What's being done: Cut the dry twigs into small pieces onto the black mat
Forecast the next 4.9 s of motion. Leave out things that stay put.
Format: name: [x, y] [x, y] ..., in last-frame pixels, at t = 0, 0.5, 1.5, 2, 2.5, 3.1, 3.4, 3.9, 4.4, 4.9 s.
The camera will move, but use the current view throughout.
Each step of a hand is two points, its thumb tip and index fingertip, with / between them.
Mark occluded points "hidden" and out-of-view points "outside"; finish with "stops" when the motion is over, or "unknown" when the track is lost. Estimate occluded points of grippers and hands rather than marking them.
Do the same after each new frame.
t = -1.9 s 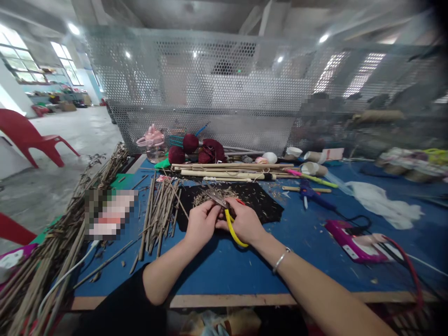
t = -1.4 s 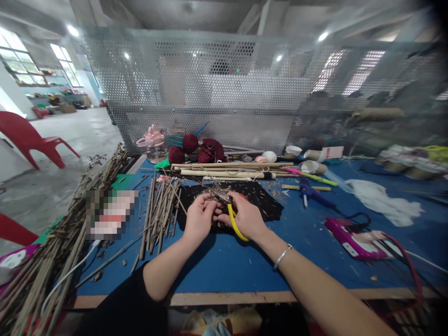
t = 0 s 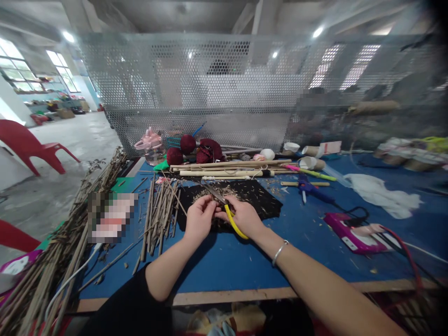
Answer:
right hand: [219, 214]/[222, 203] [217, 220]/[222, 196] [217, 217]/[221, 203] [216, 220]/[221, 200] [215, 223]/[221, 196] [218, 214]/[222, 203] [217, 219]/[222, 198] [215, 218]/[222, 199] [217, 215]/[221, 203] [216, 220]/[221, 199]

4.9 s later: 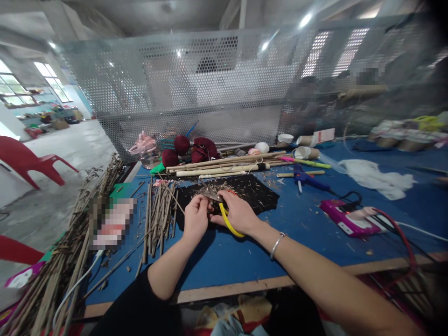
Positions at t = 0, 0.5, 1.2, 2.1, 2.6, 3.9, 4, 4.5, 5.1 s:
scissors with yellow and red handles: [221, 203] [221, 205] [221, 204] [221, 205] [223, 204] [249, 183] [248, 183] [252, 191] [257, 194]
long thin dry twig: hidden hidden hidden hidden hidden [169, 201] [169, 205] [204, 194] [210, 229]
left hand: [208, 196]/[211, 204] [209, 197]/[212, 205] [209, 198]/[213, 207] [208, 200]/[211, 203] [207, 199]/[209, 206] [171, 222]/[169, 211] [170, 227]/[169, 217] [194, 239]/[195, 236] [193, 256]/[196, 258]
right hand: [213, 217]/[217, 196] [213, 216]/[217, 201] [213, 214]/[218, 202] [213, 219]/[217, 198] [216, 214]/[220, 204] [241, 184]/[244, 177] [240, 184]/[244, 177] [250, 193]/[253, 186] [229, 214]/[225, 216]

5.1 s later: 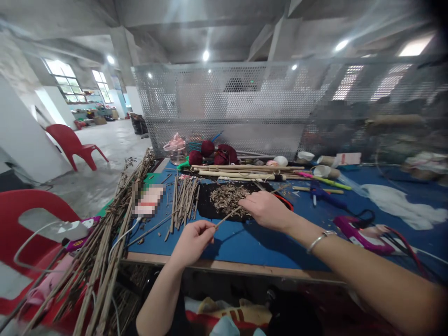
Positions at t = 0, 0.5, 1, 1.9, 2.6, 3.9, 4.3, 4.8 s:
long thin dry twig: [230, 215] [218, 195] [222, 198] [201, 207] [201, 207] hidden hidden hidden
thicker dry twig: hidden hidden hidden hidden [195, 204] [218, 188] [224, 188] [229, 184]
left hand: [216, 228]/[216, 234] [221, 204]/[220, 203] [221, 205]/[220, 205] [182, 218]/[183, 213] [184, 220]/[187, 217] [218, 184]/[214, 188] [221, 185]/[218, 189] [230, 178]/[226, 182]
right hand: [247, 206]/[243, 208] [229, 203]/[228, 211] [233, 207]/[230, 212] [187, 195]/[194, 196] [190, 192]/[194, 195] [236, 187]/[235, 191] [247, 181]/[246, 186] [242, 185]/[240, 188]

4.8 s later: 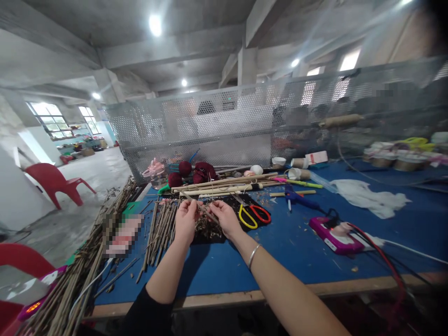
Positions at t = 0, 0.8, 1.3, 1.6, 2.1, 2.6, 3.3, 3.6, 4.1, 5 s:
scissors with yellow and red handles: [249, 212] [246, 209] [237, 221] [222, 230] [217, 228] [221, 227] [228, 203] [228, 203] [229, 196] [220, 197]
thicker dry twig: [198, 206] [173, 196] [178, 204] [183, 208] [191, 213] [171, 195] [170, 201] hidden hidden hidden
left hand: [197, 200]/[196, 204] [190, 203]/[186, 200] [187, 203]/[185, 203] [197, 209]/[197, 206] [204, 214]/[204, 210] [186, 206]/[188, 202] [183, 211]/[184, 208] [182, 216]/[187, 212] [200, 212]/[204, 209] [206, 216]/[212, 208]
right hand: [210, 205]/[211, 208] [244, 216]/[248, 208] [241, 232]/[235, 214] [227, 242]/[221, 221] [210, 231]/[216, 225] [216, 229]/[220, 222] [231, 208]/[229, 201] [231, 209]/[228, 201] [230, 201]/[229, 194] [209, 200]/[213, 196]

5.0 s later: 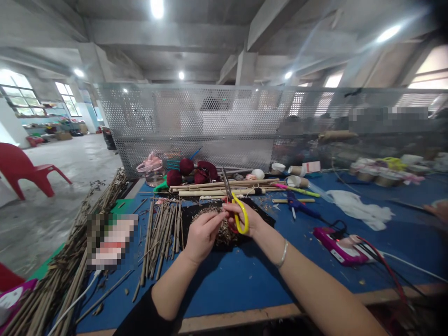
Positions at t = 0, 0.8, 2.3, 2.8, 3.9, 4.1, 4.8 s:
scissors with yellow and red handles: [234, 203] [232, 221] stops
long thin dry twig: [225, 215] [221, 236] [223, 242] [222, 244] [223, 240] stops
left hand: [218, 223]/[226, 214] [219, 215]/[217, 216] [224, 220]/[222, 221] [220, 217]/[219, 222] [227, 223]/[226, 226] stops
right hand: [223, 205]/[224, 200] [224, 233]/[226, 211] [222, 233]/[224, 219] [223, 237]/[222, 222] [223, 233]/[224, 216] stops

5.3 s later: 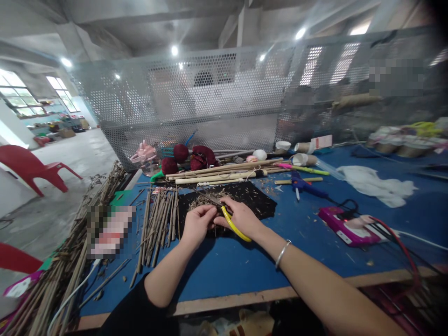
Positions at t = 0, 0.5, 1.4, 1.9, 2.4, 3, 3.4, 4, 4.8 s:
long thin dry twig: [215, 225] [213, 222] [213, 217] [212, 215] [212, 213] [213, 213] [213, 211] [212, 210] [210, 206]
left hand: [218, 208]/[218, 210] [214, 207]/[215, 209] [215, 207]/[216, 208] [213, 206]/[214, 207] [213, 205]/[213, 207] [215, 208]/[215, 209] [215, 208]/[215, 208] [213, 205]/[213, 207] [210, 204]/[211, 204]

